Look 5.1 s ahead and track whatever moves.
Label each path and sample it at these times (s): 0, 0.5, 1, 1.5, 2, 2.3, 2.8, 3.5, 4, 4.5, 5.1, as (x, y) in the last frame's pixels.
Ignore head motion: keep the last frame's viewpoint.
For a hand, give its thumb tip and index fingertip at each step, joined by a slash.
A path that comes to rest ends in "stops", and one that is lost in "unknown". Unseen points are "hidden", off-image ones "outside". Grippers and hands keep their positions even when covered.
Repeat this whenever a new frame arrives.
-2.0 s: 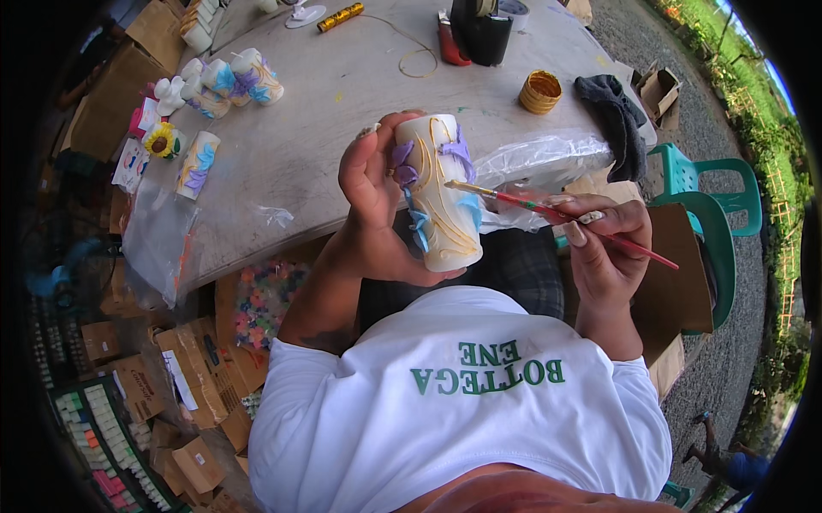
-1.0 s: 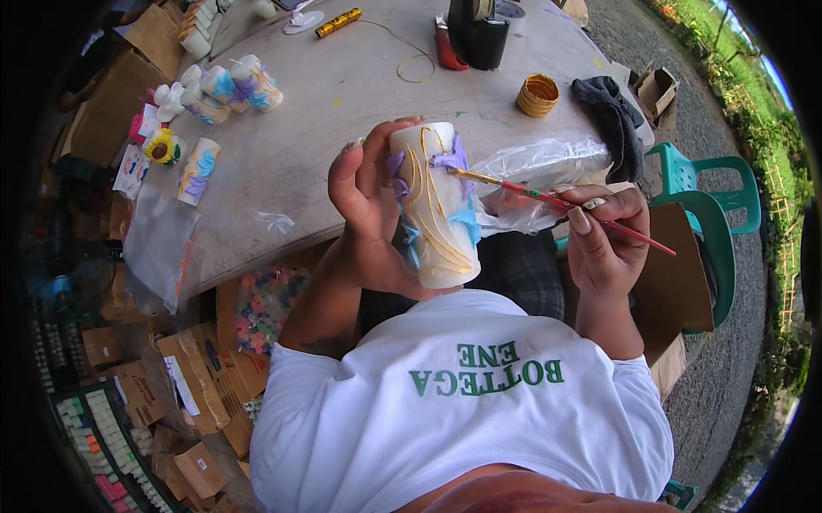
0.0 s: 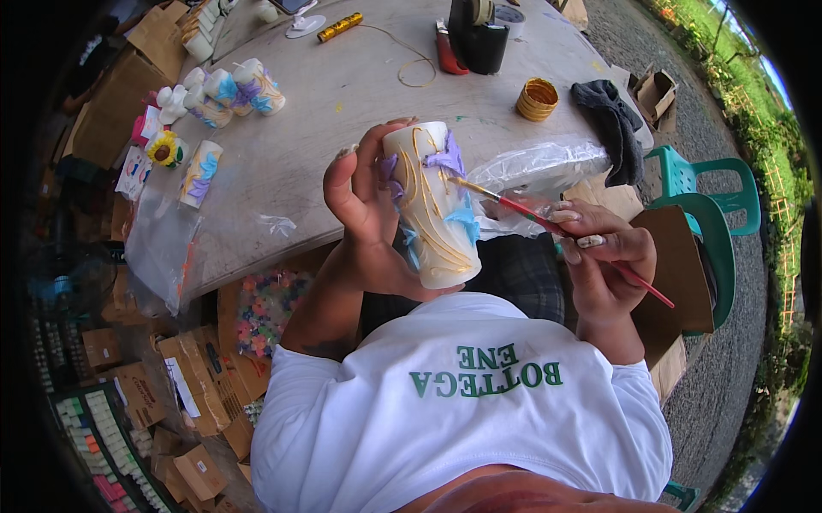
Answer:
red-handled paintbrush: (563, 232) (564, 235) (569, 233) (570, 232) (567, 237) (580, 226) (606, 226) (612, 222) (602, 227) (599, 221) (618, 226)
right hand: (570, 249)/(594, 249) (571, 252)/(595, 254) (577, 246)/(602, 249) (578, 250)/(603, 250) (576, 249)/(600, 246) (590, 243)/(614, 230) (598, 229)/(629, 212) (591, 222)/(621, 206) (592, 237)/(629, 212) (594, 228)/(624, 207) (633, 229)/(657, 222)

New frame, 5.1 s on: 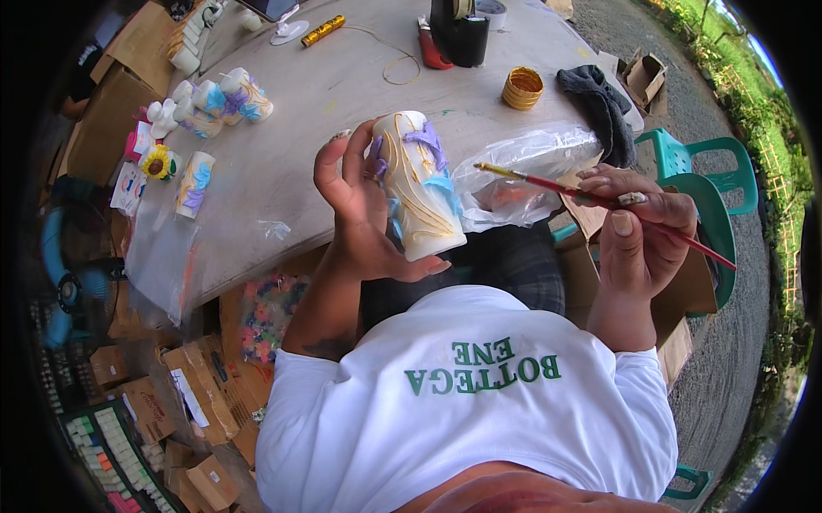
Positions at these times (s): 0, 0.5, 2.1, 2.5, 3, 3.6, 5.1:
white carved candle with purple and blue butterflies: (417, 186) (394, 171) (421, 181) (417, 172) (414, 172) (403, 168) (397, 172)
red-handled paintbrush: (606, 204) (548, 72) (580, 196) (578, 200) (572, 196) (570, 201) (565, 206)
left hand: (443, 257)/(337, 137) (344, 202)/(382, 129) (456, 245)/(347, 133) (454, 238)/(334, 127) (454, 242)/(319, 129) (446, 242)/(309, 132) (437, 244)/(298, 135)
right hand: (622, 205)/(646, 197) (537, 76)/(542, 73) (591, 202)/(610, 192) (584, 206)/(605, 197) (585, 202)/(603, 192) (587, 207)/(604, 194) (582, 215)/(605, 202)

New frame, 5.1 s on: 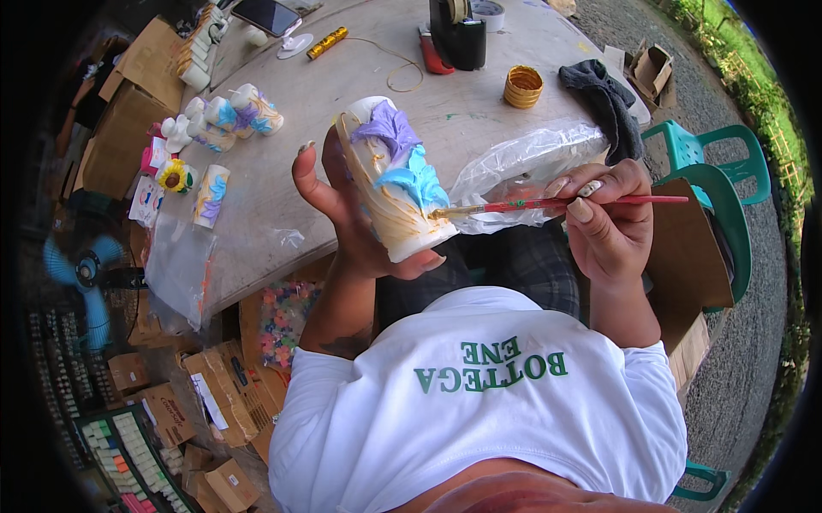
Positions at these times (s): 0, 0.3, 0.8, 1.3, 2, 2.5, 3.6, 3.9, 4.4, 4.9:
white carved candle with purple and blue butterflies: (396, 178) (385, 178) (383, 179) (376, 185) (375, 184) (378, 196) (402, 196) (400, 194) (398, 195) (414, 197)
red-handled paintbrush: (560, 203) (568, 203) (577, 196) (550, 210) (559, 209) (582, 194) (560, 218) (557, 221) (577, 212) (561, 208)
left hand: (439, 246)/(302, 149) (417, 254)/(295, 144) (430, 248)/(294, 152) (431, 255)/(288, 162) (430, 258)/(290, 161) (442, 251)/(311, 186) (451, 246)/(355, 203) (451, 239)/(361, 204) (449, 237)/(357, 207) (453, 241)/(387, 215)
right hand: (577, 210)/(600, 196) (592, 209)/(614, 198) (596, 204)/(616, 193) (567, 220)/(589, 205) (581, 219)/(604, 205) (603, 203)/(621, 193) (558, 233)/(583, 224) (551, 233)/(575, 226) (580, 227)/(609, 217) (560, 223)/(585, 211)

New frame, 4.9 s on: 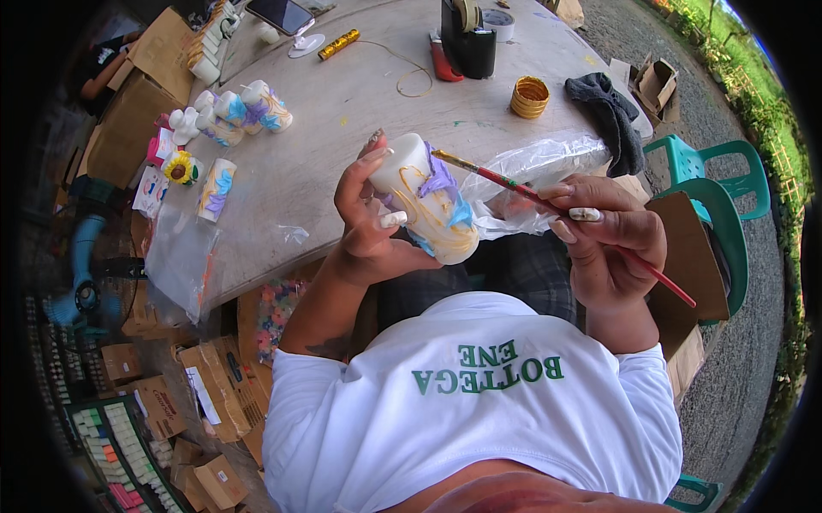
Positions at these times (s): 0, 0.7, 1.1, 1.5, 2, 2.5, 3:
white carved candle with purple and blue butterflies: (424, 199) (424, 198) (423, 197) (420, 196) (413, 187) (373, 154) (383, 147)
red-handled paintbrush: (565, 215) (557, 226) (559, 224) (556, 230) (592, 205) (603, 192) (594, 200)
left hand: (457, 245)/(397, 215) (457, 244)/(402, 220) (458, 244)/(401, 222) (455, 245)/(404, 220) (445, 230)/(397, 200) (390, 188)/(372, 128) (405, 201)/(404, 133)
right hand: (563, 230)/(589, 219) (550, 236)/(571, 225) (551, 232)/(570, 226) (549, 237)/(565, 231) (597, 225)/(626, 216) (602, 200)/(617, 194) (593, 205)/(606, 201)

